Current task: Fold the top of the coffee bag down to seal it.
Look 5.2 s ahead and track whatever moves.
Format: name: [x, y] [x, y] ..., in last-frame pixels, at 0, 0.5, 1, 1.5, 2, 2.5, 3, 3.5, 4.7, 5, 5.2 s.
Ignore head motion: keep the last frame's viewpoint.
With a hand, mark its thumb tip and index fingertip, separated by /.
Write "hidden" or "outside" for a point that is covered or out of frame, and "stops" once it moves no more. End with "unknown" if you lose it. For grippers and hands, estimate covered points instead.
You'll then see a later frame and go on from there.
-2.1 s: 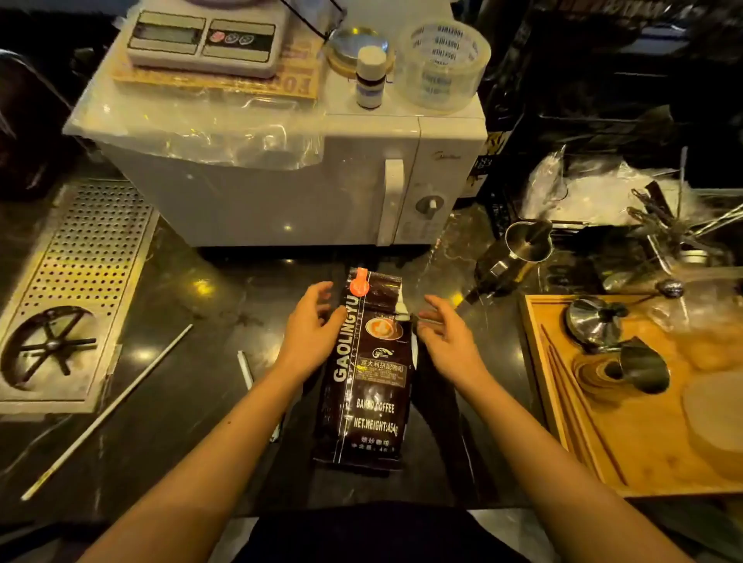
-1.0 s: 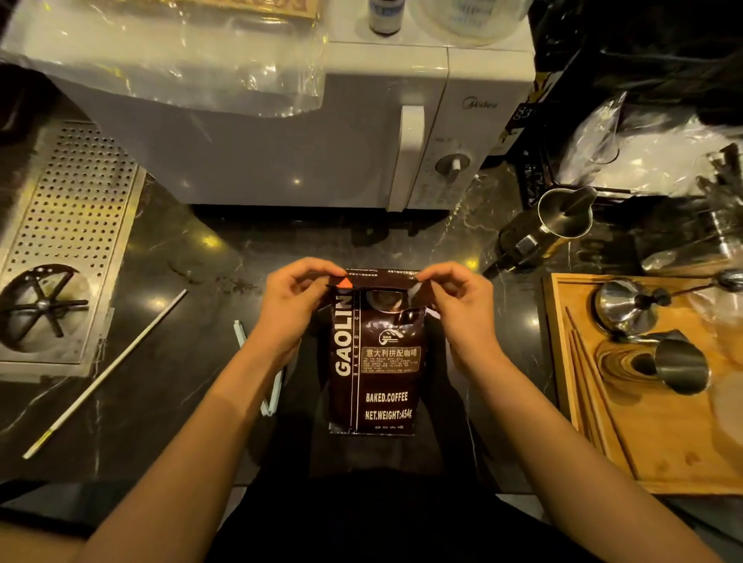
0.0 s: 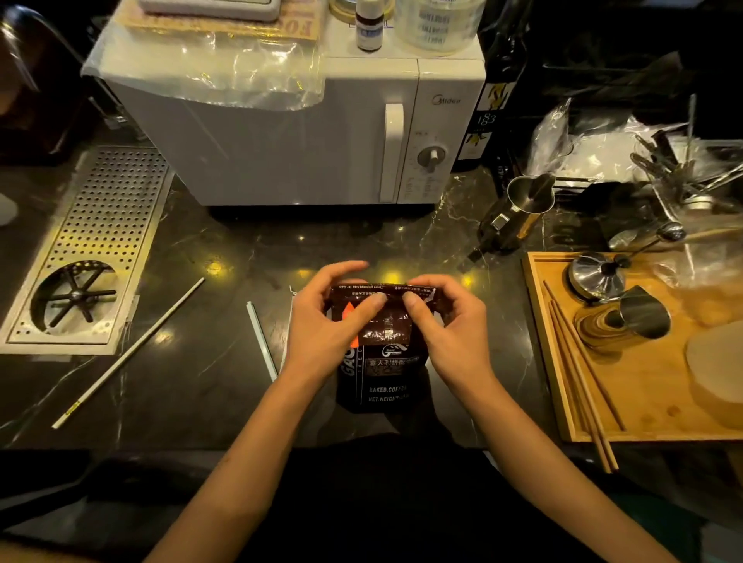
left hand: [379, 297]/[370, 274] [382, 293]/[378, 286] [379, 288]/[378, 285] [368, 282]/[373, 282] [365, 276]/[368, 273] [353, 266]/[367, 270] [355, 268]/[364, 266] [376, 287]/[375, 281] [359, 289]/[364, 289] [362, 289]/[364, 285] [358, 288]/[354, 284]
right hand: [407, 296]/[411, 282] [393, 287]/[387, 283] [388, 280]/[386, 285] [395, 281]/[401, 281] [402, 274]/[405, 275] [413, 266]/[400, 267] [418, 266]/[402, 271] [390, 280]/[384, 278] [390, 281]/[386, 286] [397, 282]/[400, 283] [400, 281]/[398, 280]

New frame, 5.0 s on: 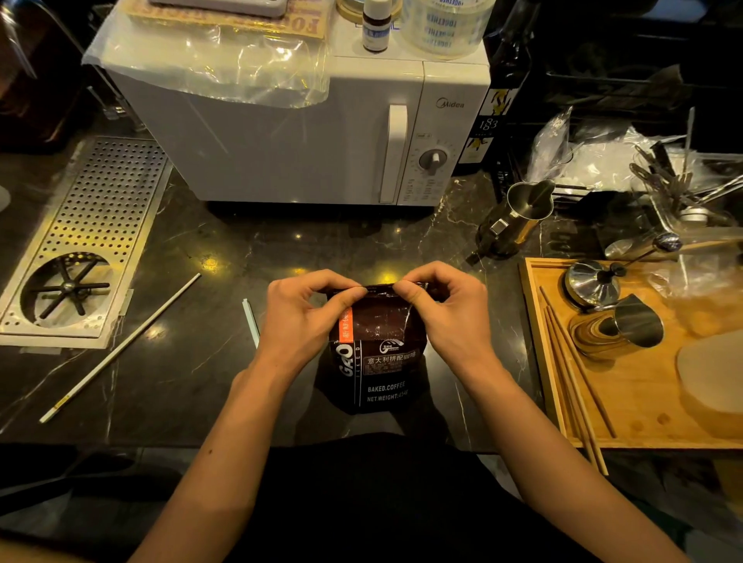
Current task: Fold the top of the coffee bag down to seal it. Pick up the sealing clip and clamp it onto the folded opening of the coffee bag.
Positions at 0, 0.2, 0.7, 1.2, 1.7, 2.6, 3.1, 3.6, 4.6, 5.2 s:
dark brown coffee bag: [378, 349] [377, 349] [378, 348] [379, 345] [374, 355] [352, 359] [238, 357] [122, 381] [147, 372] [306, 308]
light blue sealing clip: [252, 326] [252, 326] [252, 326] [252, 326] [252, 326] [252, 326] [252, 326] [252, 326] [264, 318] [368, 226]
left hand: [361, 290]/[363, 286] [358, 289]/[354, 285] [349, 288]/[351, 279] [348, 292]/[352, 286] [348, 308]/[352, 295] [317, 327]/[316, 309] [197, 333]/[188, 312] [60, 365]/[42, 353] [109, 352]/[89, 342] [284, 272]/[283, 259]
right hand: [396, 283]/[399, 285] [400, 283]/[398, 282] [408, 280]/[407, 276] [411, 290]/[414, 279] [410, 298]/[412, 290] [382, 304]/[380, 293] [288, 296]/[279, 273] [260, 337]/[272, 315] [278, 344]/[286, 342] [400, 270]/[399, 261]

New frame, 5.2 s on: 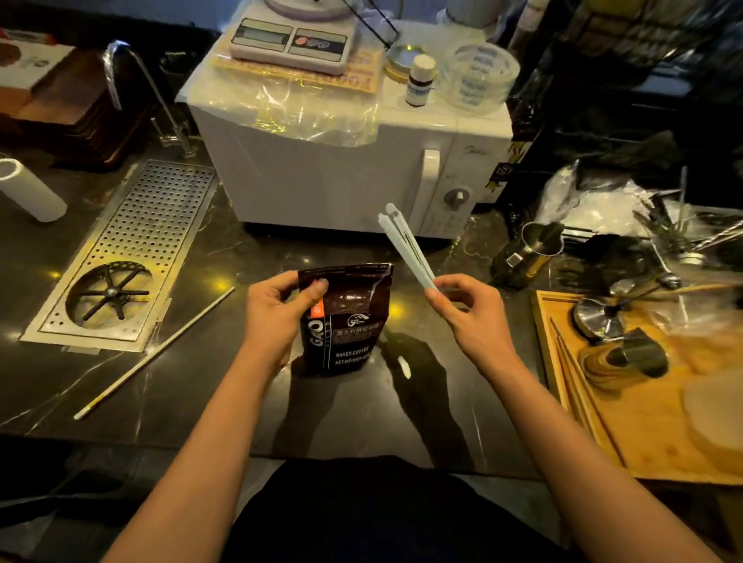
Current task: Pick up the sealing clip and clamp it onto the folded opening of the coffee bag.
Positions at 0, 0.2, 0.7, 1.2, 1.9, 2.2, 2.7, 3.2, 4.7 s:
dark brown coffee bag: [345, 319] [375, 313] [392, 311] stops
light blue sealing clip: [407, 248] [436, 240] [414, 273] [400, 271] [387, 271] stops
left hand: [327, 286]/[329, 273] [361, 273]/[365, 261] [371, 269]/[377, 255] [369, 268]/[374, 258] [372, 271]/[376, 264] [371, 273]/[364, 262] [370, 289]/[357, 246] [353, 274]/[349, 254] [354, 276]/[348, 271]
right hand: [431, 290]/[430, 283] [458, 284]/[455, 273] [454, 284]/[447, 276] [433, 277]/[434, 256] [418, 275]/[421, 255] [419, 277]/[421, 258] stops

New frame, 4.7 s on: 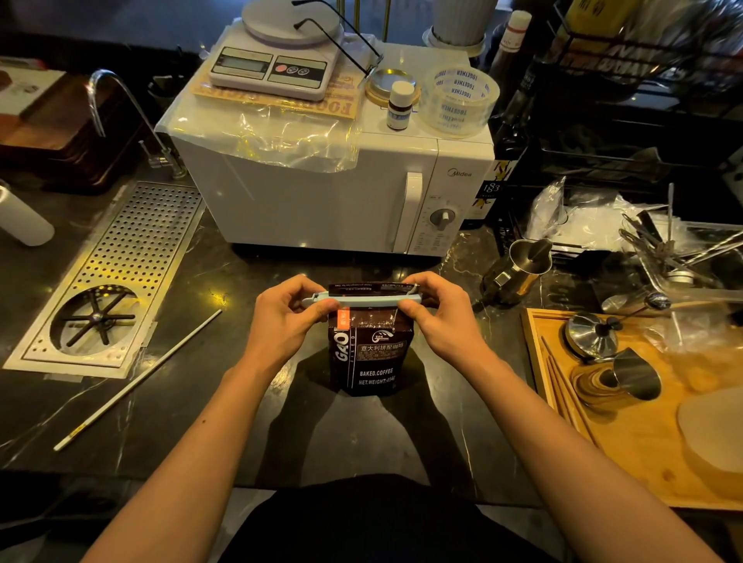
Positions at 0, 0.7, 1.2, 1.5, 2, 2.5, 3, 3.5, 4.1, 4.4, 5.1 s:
left hand: [334, 302]/[328, 297] [336, 304]/[328, 295] [334, 303]/[329, 298] [332, 303]/[327, 299] [340, 305]/[339, 301] [343, 306]/[335, 296] [361, 311]/[356, 293] [360, 309]/[357, 295] [362, 308]/[357, 296] [359, 309]/[355, 292] [346, 308]/[335, 282]
right hand: [401, 301]/[400, 286] [403, 304]/[401, 288] [403, 304]/[400, 288] [400, 302]/[400, 285] [401, 302]/[400, 287] [400, 303]/[398, 285] [378, 308]/[370, 285] [376, 309]/[369, 285] [374, 307]/[373, 286] [386, 308]/[388, 289] [398, 305]/[405, 288]

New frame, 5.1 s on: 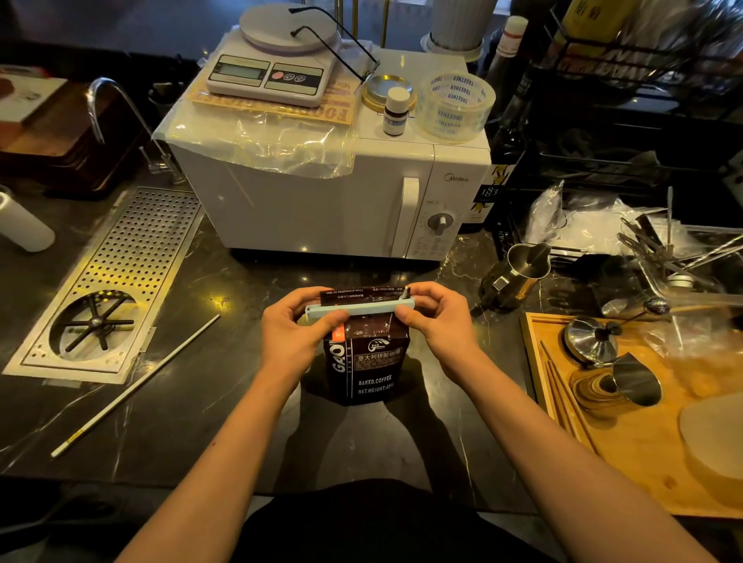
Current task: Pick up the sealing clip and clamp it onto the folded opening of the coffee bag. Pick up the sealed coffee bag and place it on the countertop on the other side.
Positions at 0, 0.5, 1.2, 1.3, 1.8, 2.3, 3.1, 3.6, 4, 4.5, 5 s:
dark brown coffee bag: [367, 348] [368, 349] [367, 349] [366, 350] [367, 350] [368, 351] [368, 351] [366, 343] [364, 330] [363, 324] [400, 296]
light blue sealing clip: [361, 309] [365, 311] [366, 312] [365, 313] [365, 314] [367, 313] [366, 315] [361, 302] [358, 281] [357, 275] [400, 248]
left hand: [343, 314]/[332, 288] [356, 300]/[354, 287] [360, 297]/[358, 297] [360, 298]/[359, 296] [352, 298]/[350, 295] [349, 298]/[343, 297] [330, 299]/[342, 291] [356, 341]/[323, 281] [364, 367]/[328, 299] [361, 363]/[324, 295] [396, 343]/[361, 266]
right hand: [395, 310]/[401, 293] [384, 300]/[383, 287] [378, 293]/[375, 296] [375, 292]/[373, 295] [379, 292]/[387, 299] [387, 294]/[396, 299] [406, 293]/[403, 298] [396, 325]/[404, 291] [377, 361]/[402, 300] [378, 358]/[402, 302] [413, 340]/[454, 281]

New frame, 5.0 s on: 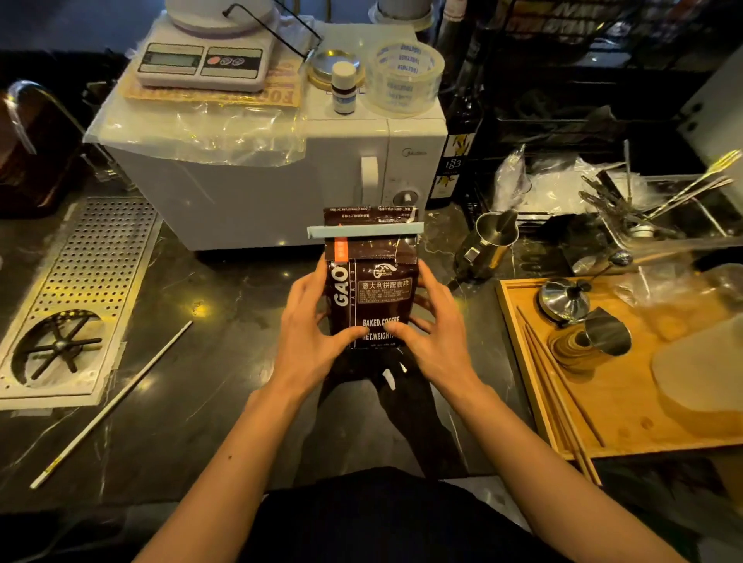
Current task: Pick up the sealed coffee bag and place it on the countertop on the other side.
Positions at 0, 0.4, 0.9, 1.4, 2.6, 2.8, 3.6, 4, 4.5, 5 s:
dark brown coffee bag: [371, 279] [533, 245] outside outside hidden hidden hidden hidden hidden hidden
light blue sealing clip: [366, 230] [543, 187] outside hidden hidden hidden hidden hidden hidden hidden
left hand: [372, 326]/[328, 253] [515, 309]/[490, 210] outside outside unknown
right hand: [390, 322]/[424, 257] [542, 308]/[625, 252] outside unknown

